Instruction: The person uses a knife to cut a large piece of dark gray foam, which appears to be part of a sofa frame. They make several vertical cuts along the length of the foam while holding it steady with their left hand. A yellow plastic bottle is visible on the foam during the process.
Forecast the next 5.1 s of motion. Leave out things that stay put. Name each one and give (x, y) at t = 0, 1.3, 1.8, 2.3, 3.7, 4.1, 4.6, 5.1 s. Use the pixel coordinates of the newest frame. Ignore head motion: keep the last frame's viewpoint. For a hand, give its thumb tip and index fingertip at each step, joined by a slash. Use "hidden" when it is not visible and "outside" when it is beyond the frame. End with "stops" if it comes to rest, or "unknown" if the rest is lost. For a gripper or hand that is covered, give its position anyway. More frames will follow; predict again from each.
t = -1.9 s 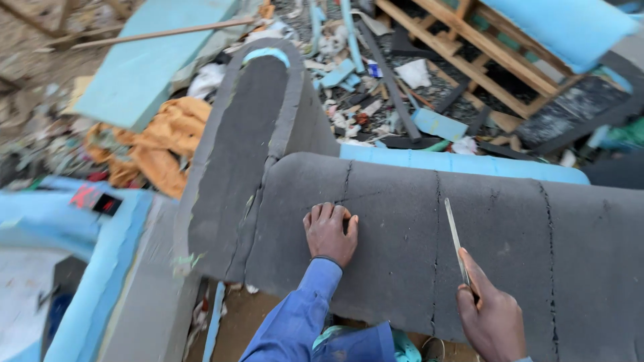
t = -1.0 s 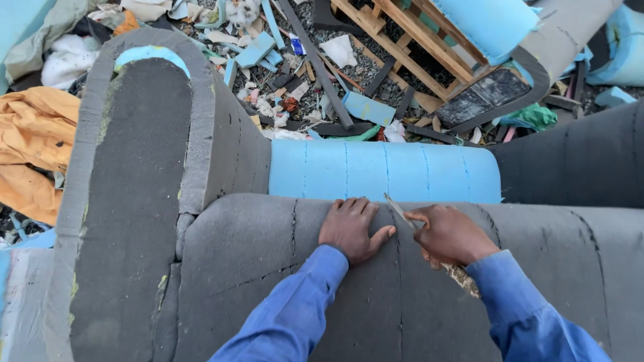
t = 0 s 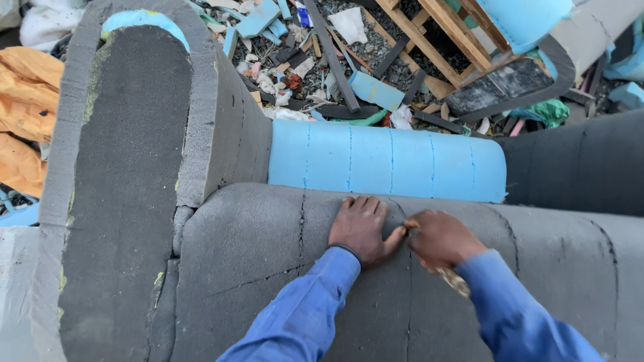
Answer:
long thin metal knife with wrapped handle: (429, 251) (332, 297) (312, 261) (317, 265) (309, 332) (304, 329) (306, 343) outside
left hand: (400, 229)/(382, 216) (290, 217)/(294, 196) (290, 214)/(287, 207) (290, 214)/(289, 204) (289, 271)/(282, 235) (290, 268)/(283, 234) stops
right hand: (414, 238)/(409, 232) (326, 297)/(319, 261) (296, 251)/(301, 227) (296, 251)/(303, 233) (298, 318)/(299, 276) (294, 320)/(297, 272) (297, 335)/(299, 288) (297, 350)/(299, 302)

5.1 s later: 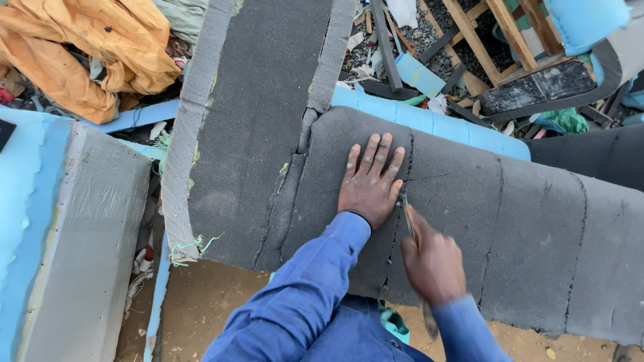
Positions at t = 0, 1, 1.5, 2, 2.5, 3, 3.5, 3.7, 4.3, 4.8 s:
long thin metal knife with wrapped handle: (417, 257) (412, 279) (407, 287) (407, 296) (402, 308) (392, 311) (387, 335) (383, 361) (376, 357) (380, 305)
left hand: (401, 181)/(403, 148) (402, 178)/(403, 146) (401, 179)/(403, 146) (402, 179)/(403, 146) (401, 178)/(402, 146) (377, 263)/(370, 223) (378, 257)/(371, 218) stops
right hand: (414, 242)/(410, 208) (409, 276)/(405, 237) (406, 292)/(404, 250) (408, 316)/(405, 271) (402, 321)/(400, 279) (385, 320)/(391, 277) (386, 325)/(389, 286) (383, 360)/(388, 316) outside/(380, 324) (369, 310)/(384, 275)

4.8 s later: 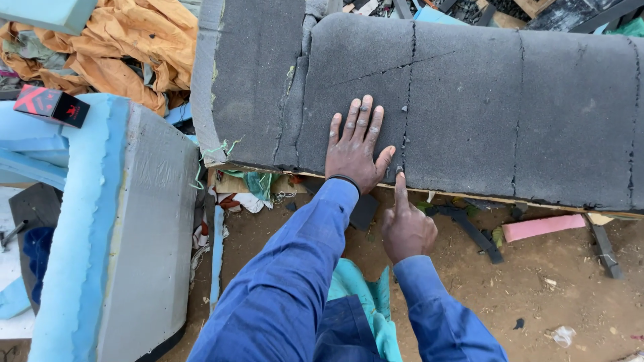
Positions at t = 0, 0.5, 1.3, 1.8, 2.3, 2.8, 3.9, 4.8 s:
long thin metal knife with wrapped handle: (401, 206) (392, 248) (545, 265) outside outside outside outside outside
left hand: (392, 148)/(379, 108) (391, 147)/(380, 109) (455, 144)/(421, 106) (626, 174)/(624, 114) outside outside outside outside
right hand: (391, 214)/(401, 175) (386, 267)/(394, 228) (537, 296)/(555, 263) outside outside outside outside outside

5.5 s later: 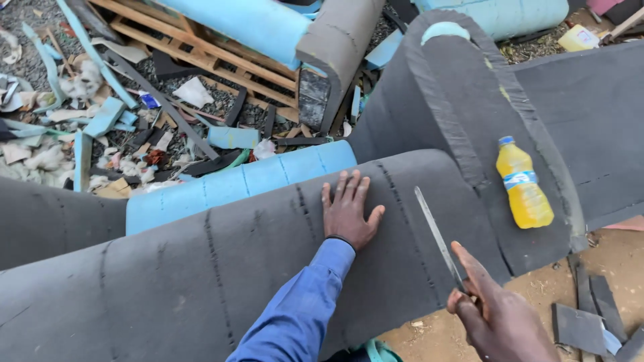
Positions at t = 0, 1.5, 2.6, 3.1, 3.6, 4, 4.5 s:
long thin metal knife with wrapped handle: (455, 274) (501, 286) (596, 186) (568, 137) (538, 135) (513, 140) (552, 138)
left hand: (381, 206)/(365, 178) (413, 192)/(379, 166) (585, 206)/(562, 201) (570, 192)/(547, 192) (564, 155)/(548, 160) (537, 159)/(532, 165) (579, 172)/(562, 181)
right hand: (461, 296)/(457, 242) (511, 295)/(506, 298) (577, 197)/(575, 196) (552, 151)/(551, 151) (537, 156)/(540, 158) (518, 162)/(523, 160) (555, 159)/(562, 160)

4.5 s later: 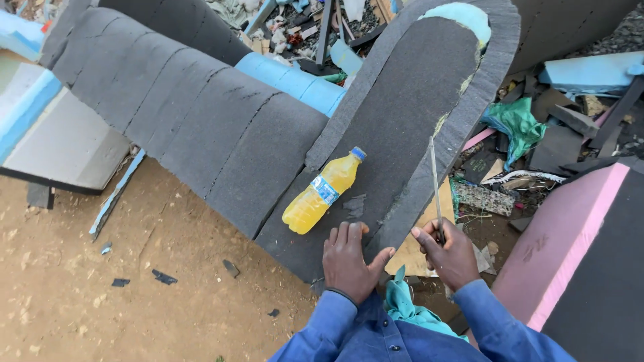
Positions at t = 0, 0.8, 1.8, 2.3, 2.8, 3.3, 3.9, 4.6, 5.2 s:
long thin metal knife with wrapped handle: (439, 213) (399, 213) (376, 258) (377, 254) (379, 298) (386, 304) (479, 217) (451, 175) (438, 186)
left hand: (395, 248)/(369, 236) (380, 236)/(372, 230) (359, 284)/(329, 271) (359, 279)/(333, 269) (308, 287)/(310, 285) (322, 292)/(314, 288) (418, 220)/(411, 209) (443, 165)/(436, 162) (439, 162)/(434, 163)
right hand: (413, 230)/(423, 241) (390, 237)/(399, 238) (374, 286)/(391, 285) (372, 279)/(388, 279) (390, 314)/(389, 305) (402, 320)/(392, 308) (486, 246)/(481, 228) (442, 215)/(455, 185) (430, 227)/(440, 200)

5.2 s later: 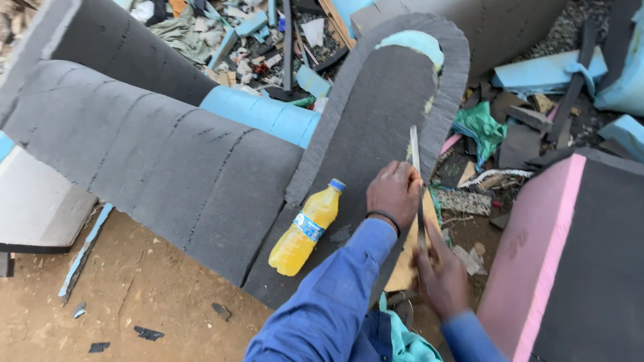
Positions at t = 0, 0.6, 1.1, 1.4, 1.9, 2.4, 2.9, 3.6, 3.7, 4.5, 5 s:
long thin metal knife with wrapped handle: (420, 206) (431, 221) (431, 189) (426, 211) (427, 192) (421, 192) (417, 199) (440, 245) (433, 231) (423, 228) (457, 196)
left hand: (416, 182)/(412, 183) (407, 171)/(397, 180) (406, 173)/(397, 173) (404, 173)/(400, 180) (396, 179)/(396, 180) (402, 182)/(397, 187) (399, 172)/(389, 187) (393, 190)/(397, 182) (395, 192)/(398, 184) (392, 190)/(393, 185) (409, 189)/(400, 185)
right hand: (418, 249)/(424, 220) (437, 260)/(441, 225) (436, 228)/(440, 195) (434, 257)/(438, 223) (436, 231)/(438, 201) (436, 232)/(432, 203) (439, 239)/(430, 213) (454, 283)/(450, 252) (452, 272)/(444, 243) (444, 273)/(436, 244) (472, 235)/(467, 206)

